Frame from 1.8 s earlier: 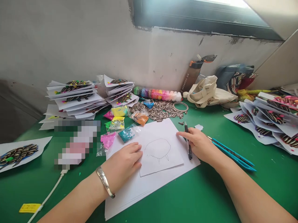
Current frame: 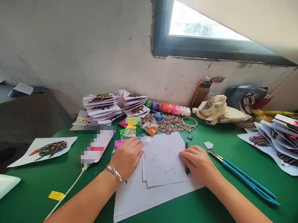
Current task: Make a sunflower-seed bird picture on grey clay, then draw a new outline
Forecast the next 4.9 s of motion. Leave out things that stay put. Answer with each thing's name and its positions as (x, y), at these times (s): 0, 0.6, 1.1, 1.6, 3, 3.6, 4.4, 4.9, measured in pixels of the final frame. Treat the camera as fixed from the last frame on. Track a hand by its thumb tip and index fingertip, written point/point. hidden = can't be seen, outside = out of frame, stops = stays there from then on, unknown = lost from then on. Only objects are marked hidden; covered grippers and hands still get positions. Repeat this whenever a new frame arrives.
small plastic bag of green clay: (139, 121) (139, 121) (132, 117) (138, 110) (150, 144) (153, 143) (155, 147) (153, 149)
left hand: (142, 150)/(145, 145) (140, 151)/(142, 147) (138, 152)/(142, 149) (140, 148)/(144, 146) (152, 156)/(146, 163) (153, 155)/(152, 164) (154, 156)/(154, 163) (156, 158)/(153, 166)
right hand: (185, 155)/(179, 155) (172, 146)/(166, 147) (135, 117)/(137, 115) (140, 113)/(144, 116) (153, 156)/(161, 164) (157, 156)/(153, 163) (157, 154)/(157, 159) (155, 156)/(153, 163)

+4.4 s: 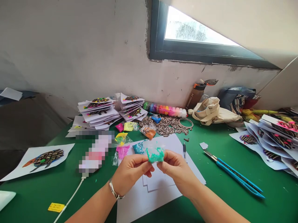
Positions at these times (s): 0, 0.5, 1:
left hand: (155, 163)/(155, 169) (157, 165)/(153, 172) (158, 166)/(152, 175)

